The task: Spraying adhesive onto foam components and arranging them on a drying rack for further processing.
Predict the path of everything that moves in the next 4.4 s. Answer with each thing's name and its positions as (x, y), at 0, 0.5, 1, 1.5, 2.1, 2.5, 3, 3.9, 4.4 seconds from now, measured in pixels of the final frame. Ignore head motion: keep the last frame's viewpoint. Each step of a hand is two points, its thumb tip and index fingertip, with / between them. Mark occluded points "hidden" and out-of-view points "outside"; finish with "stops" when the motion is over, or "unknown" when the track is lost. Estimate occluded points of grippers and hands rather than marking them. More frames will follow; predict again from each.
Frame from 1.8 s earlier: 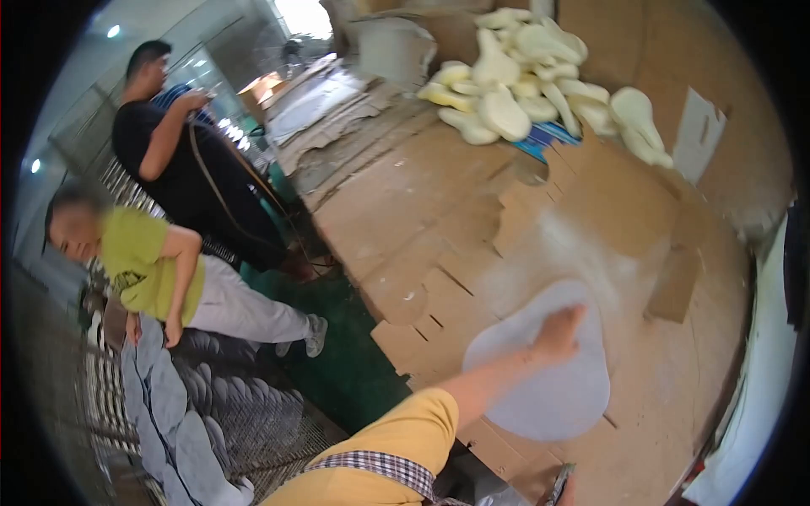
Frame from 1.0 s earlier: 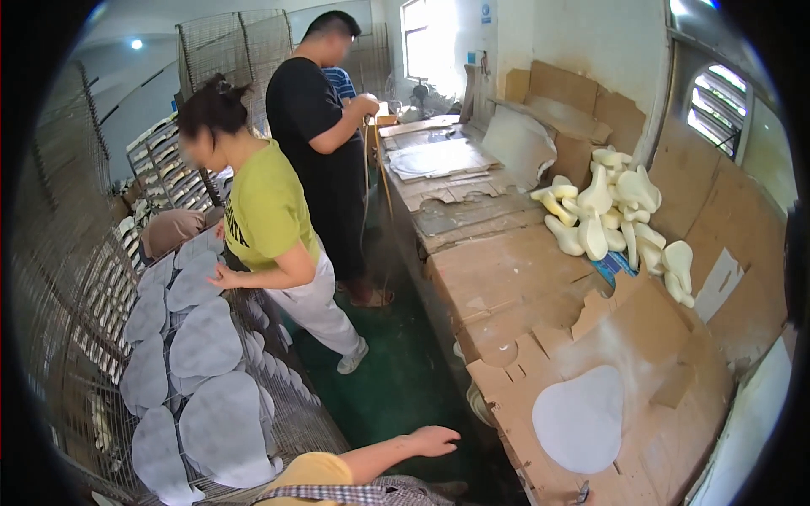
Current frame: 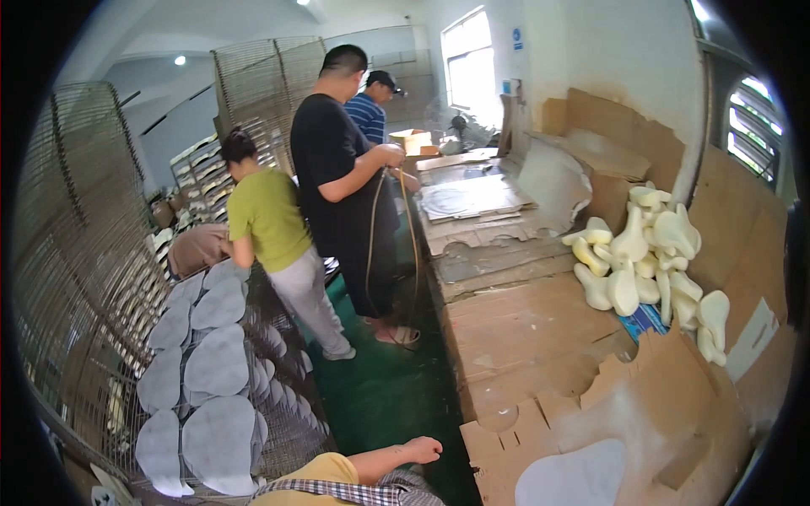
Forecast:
left hand: (438, 457)/(440, 453) (422, 413)/(419, 419) (387, 447)/(387, 450) (428, 442)/(430, 442) (390, 460)/(392, 461) (388, 463)/(389, 463) (407, 475)/(408, 475) (398, 482)/(398, 482) (396, 476)/(398, 476)

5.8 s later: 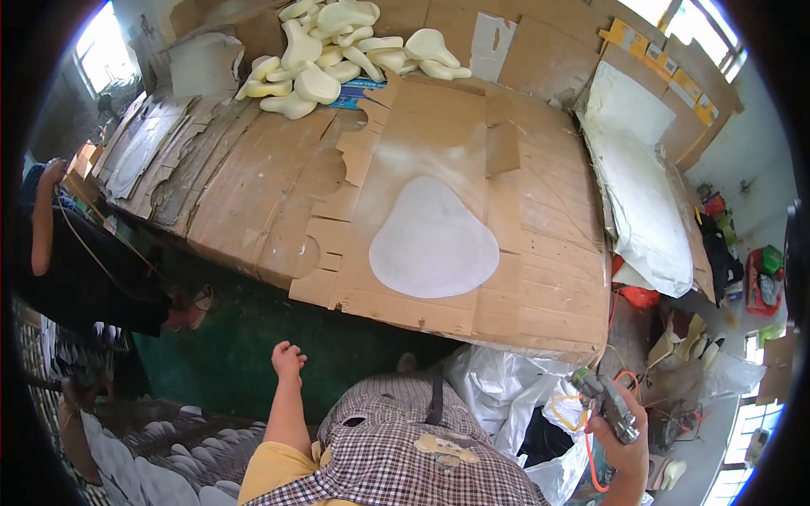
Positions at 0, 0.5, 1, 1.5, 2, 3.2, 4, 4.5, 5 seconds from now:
saddle cover, pale grey backing and brown face: (432, 243) (432, 243) (432, 243) (432, 243) (435, 242) (431, 248) (243, 329) outside hidden
metal spray gun: (610, 405) (595, 346) (604, 388) (599, 359) (607, 349) (580, 329) (422, 251) (317, 311) (289, 288)
left hand: (296, 349)/(289, 342) (315, 318)/(310, 310) (330, 289)/(328, 285) (369, 272)/(365, 267) (370, 273)/(365, 271) (386, 268)/(370, 265) (264, 302)/(247, 279) (158, 450)/(137, 433) unknown
right hand: (592, 423)/(604, 389) (576, 362)/(583, 326) (589, 405)/(595, 373) (581, 381)/(582, 351) (593, 369)/(595, 339) (587, 363)/(588, 341) (436, 267)/(429, 251) (299, 312)/(296, 309) (286, 303)/(293, 309)

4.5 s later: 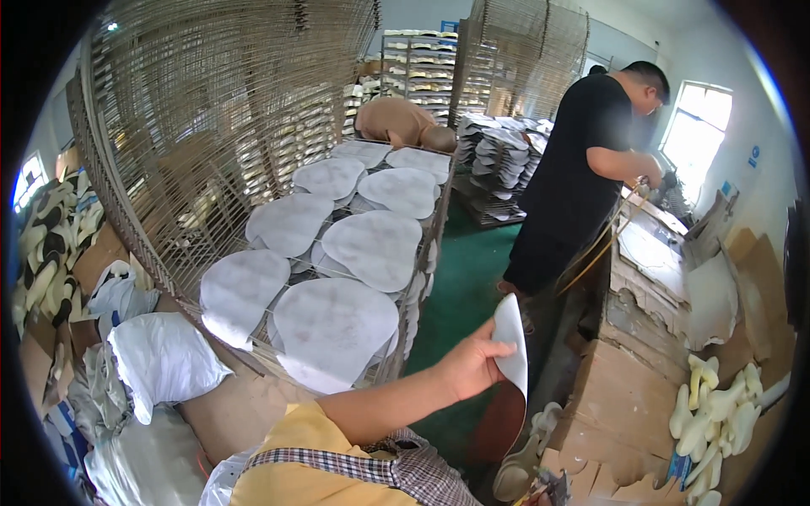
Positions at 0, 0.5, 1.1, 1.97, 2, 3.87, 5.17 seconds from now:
saddle cover, pale grey backing and brown face: (509, 373) (468, 269) (446, 185) (393, 138) (389, 133) (449, 123) (548, 187)
metal spray gun: (554, 487) (563, 454) (550, 423) hidden hidden (578, 353) hidden
left hand: (513, 347)/(517, 312) (448, 227)/(434, 198) (403, 145)/(402, 141) (371, 109)/(369, 109) (367, 105)/(365, 105) (481, 109)/(483, 106) (540, 176)/(540, 163)
right hand: (558, 474)/(558, 469) (552, 451)/(544, 453) (545, 424)/(545, 424) (546, 320)/(544, 320) (543, 314)/(541, 315) (575, 360)/(583, 357) (557, 233)/(558, 218)

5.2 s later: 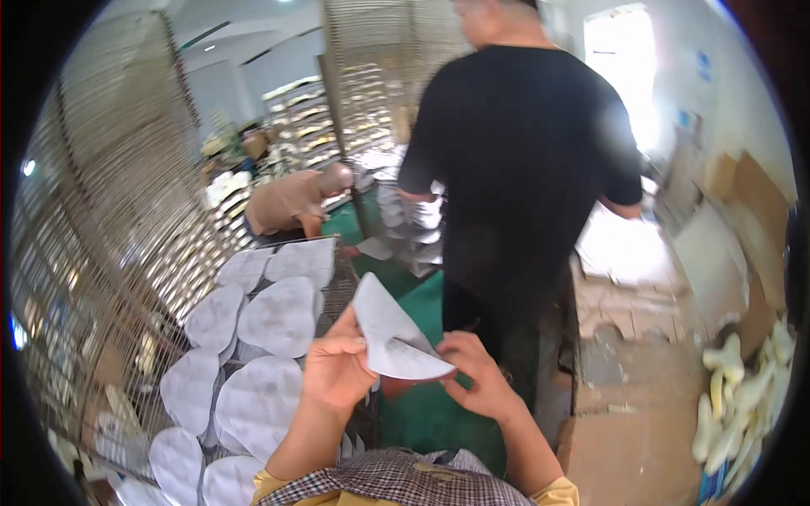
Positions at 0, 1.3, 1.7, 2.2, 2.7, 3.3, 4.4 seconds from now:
saddle cover, pale grey backing and brown face: (395, 339) (287, 252) (230, 221) (249, 263) stops
left hand: (362, 342)/(377, 288) (247, 274)/(246, 265) (199, 240)/(206, 238) (242, 282)/(246, 287) (249, 275)/(254, 278) (199, 319)/(215, 323) unknown
right hand: (450, 379)/(442, 361) (317, 204)/(311, 198) (253, 196)/(251, 193) (282, 262)/(275, 255) (294, 266)/(289, 260) (261, 292)/(258, 293) outside

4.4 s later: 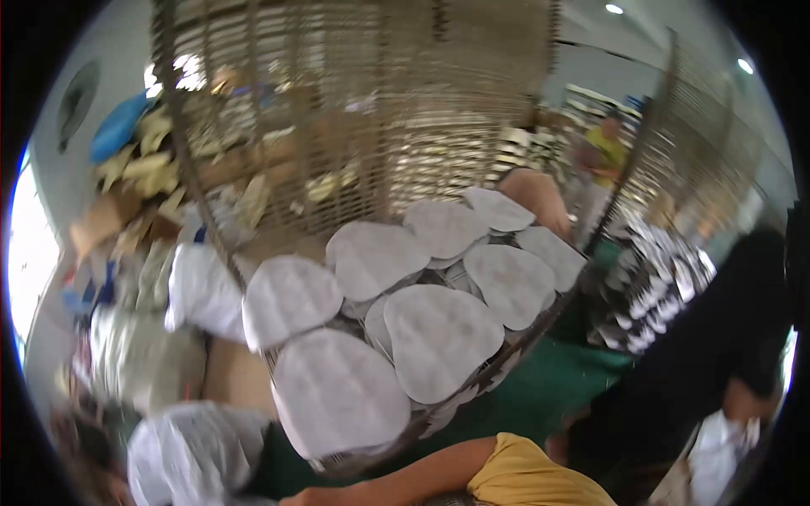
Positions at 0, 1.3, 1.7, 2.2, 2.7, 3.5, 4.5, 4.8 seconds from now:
left hand: outside (116, 353)/(116, 353) (106, 355)/(115, 352) (149, 334)/(153, 333) (153, 272)/(160, 276) (175, 223)/(178, 222) (163, 211)/(164, 209) (130, 188)/(131, 194)
right hand: outside (188, 387)/(190, 374) (196, 370)/(199, 360) (197, 340)/(202, 333) (189, 273)/(192, 270) (269, 222)/(271, 226) (246, 175)/(248, 177) (224, 172)/(225, 174)

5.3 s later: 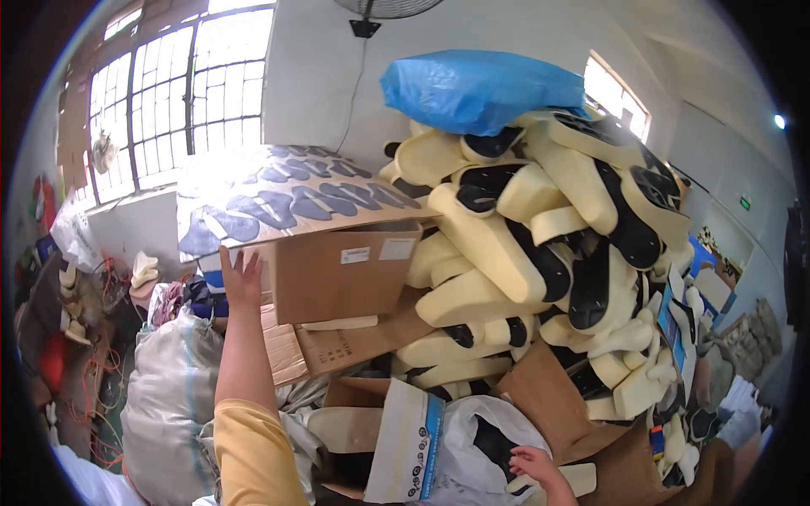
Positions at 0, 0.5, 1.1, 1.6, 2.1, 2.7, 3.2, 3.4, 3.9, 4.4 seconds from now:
cardboard sheet with dark saddle pads: (289, 196) (271, 234) (369, 114) (676, 96) hidden hidden hidden hidden (739, 449) hidden
left hand: (223, 246)/(230, 244) (125, 320)/(123, 310) (276, 289)/(291, 270) unknown
right hand: (515, 458)/(514, 452) (372, 277)/(349, 278) (317, 292)/(314, 264) unknown

